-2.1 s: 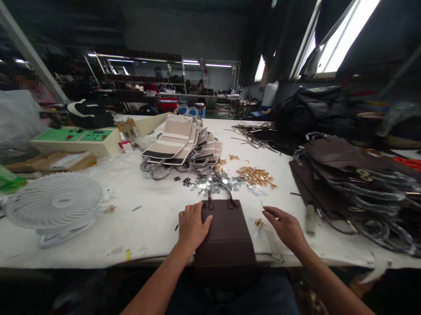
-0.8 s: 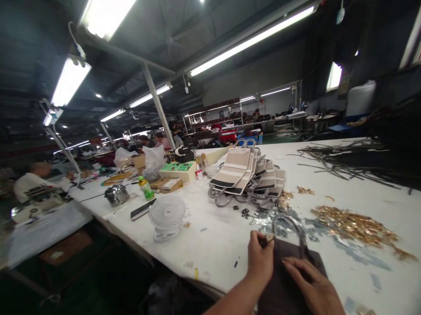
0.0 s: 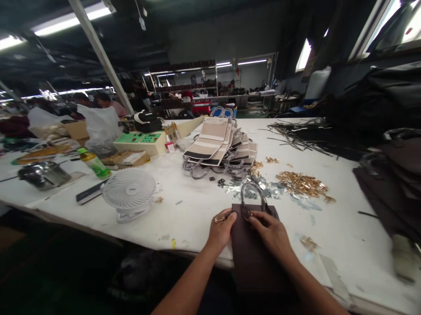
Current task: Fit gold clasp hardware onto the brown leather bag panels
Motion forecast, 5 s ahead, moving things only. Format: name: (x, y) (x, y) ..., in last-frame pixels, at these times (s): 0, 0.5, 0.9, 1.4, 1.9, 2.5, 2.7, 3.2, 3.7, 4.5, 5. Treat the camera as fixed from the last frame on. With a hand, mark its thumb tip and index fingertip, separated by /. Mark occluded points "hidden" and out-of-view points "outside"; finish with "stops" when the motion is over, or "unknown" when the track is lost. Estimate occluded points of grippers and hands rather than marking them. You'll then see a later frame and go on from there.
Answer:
brown leather bag panel with handle: (258, 252) (256, 249) (256, 252) (256, 250) (250, 236) (250, 234) (257, 244) (277, 252) (277, 252) (269, 251) (266, 250)
small gold clasp piece: (250, 214) (244, 212) (240, 212) (239, 211) hidden hidden hidden hidden hidden hidden hidden
left hand: (236, 213)/(238, 211) (232, 212)/(236, 211) (232, 213)/(236, 211) (231, 212)/(235, 211) (231, 211)/(234, 209) (232, 210)/(235, 209) (233, 209)/(232, 206) (252, 225)/(255, 213) unknown
right hand: (252, 217)/(250, 213) (245, 216)/(244, 213) (241, 214)/(240, 212) (240, 214)/(238, 215) (240, 214)/(235, 214) (238, 213)/(234, 203) (238, 212)/(236, 202) (303, 197)/(281, 196) (339, 196)/(329, 199) (324, 242)/(319, 230) (333, 255)/(331, 257)

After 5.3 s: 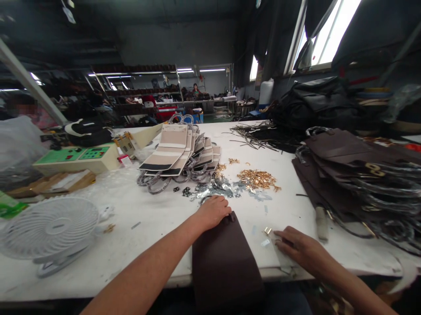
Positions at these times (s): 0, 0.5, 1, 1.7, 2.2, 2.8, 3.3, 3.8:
brown leather bag panel with handle: (224, 257) (225, 259) (224, 259) (226, 261) (229, 270) (231, 278) stops
small gold clasp piece: (274, 239) (271, 243) (230, 219) (241, 223) (242, 229) stops
left hand: (228, 214)/(228, 216) (234, 214)/(233, 211) (230, 210)/(232, 209) (231, 229)/(228, 215) (232, 231)/(232, 223) (235, 236)/(233, 229) (237, 234)/(237, 231) (239, 230)/(236, 231)
right hand: (280, 243)/(273, 237) (272, 246)/(277, 248) (231, 223)/(229, 221) (243, 224)/(241, 225) (245, 230)/(242, 231) (250, 234)/(248, 235) (250, 234)/(246, 232) (250, 235)/(243, 231)

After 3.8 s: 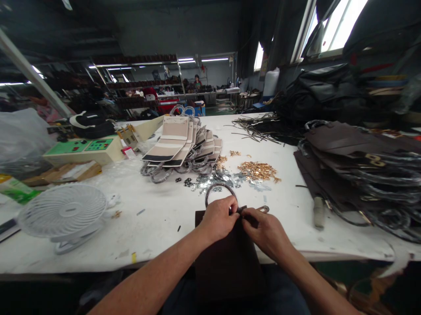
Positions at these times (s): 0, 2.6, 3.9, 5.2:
brown leather bag panel with handle: (228, 254) hidden (224, 249) (222, 246)
gold clasp fitting: hidden (226, 167) (218, 209) (213, 225)
right hand: (247, 221)/(240, 217) (228, 169)/(226, 168) (220, 203)/(221, 205) (214, 227)/(217, 229)

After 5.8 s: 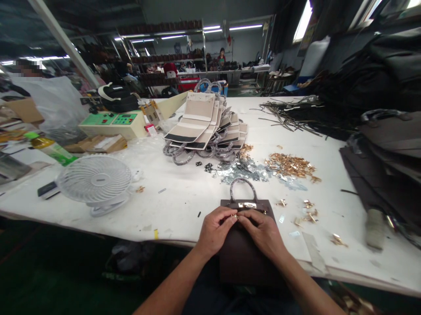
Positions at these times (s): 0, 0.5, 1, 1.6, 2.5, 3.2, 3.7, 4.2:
brown leather bag panel with handle: (249, 242) (249, 242) (249, 242) (249, 242) (249, 242) (249, 242) (252, 246) (258, 248)
gold clasp fitting: (236, 215) (235, 215) (236, 216) (237, 217) (239, 217) (237, 216) (247, 208) (252, 210)
left hand: (236, 218)/(239, 213) (234, 215)/(235, 213) (240, 224)/(239, 215) (237, 220)/(238, 214) (237, 219)/(237, 220) (235, 219)/(236, 219) (231, 216)/(226, 199) unknown
right hand: (240, 217)/(236, 218) (241, 216)/(239, 222) (240, 217)/(241, 218) (241, 221)/(240, 223) (243, 215)/(240, 221) (240, 217)/(236, 219) (252, 212)/(249, 209) (258, 213)/(253, 210)

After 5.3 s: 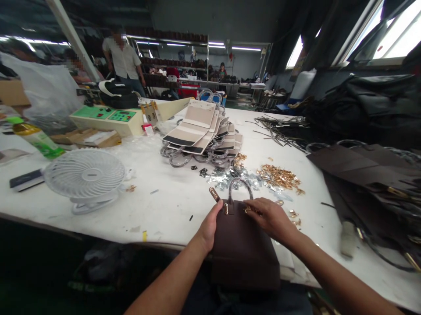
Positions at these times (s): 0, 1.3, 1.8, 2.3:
right hand: (250, 211)/(244, 204) (247, 213)/(239, 210) (246, 214)/(245, 218) (245, 217)/(243, 218)

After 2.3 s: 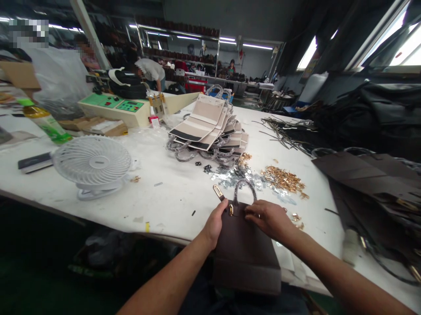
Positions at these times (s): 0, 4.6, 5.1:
stack of brown leather bag panels: (372, 178) outside (408, 171)
right hand: (248, 216)/(246, 217) outside outside

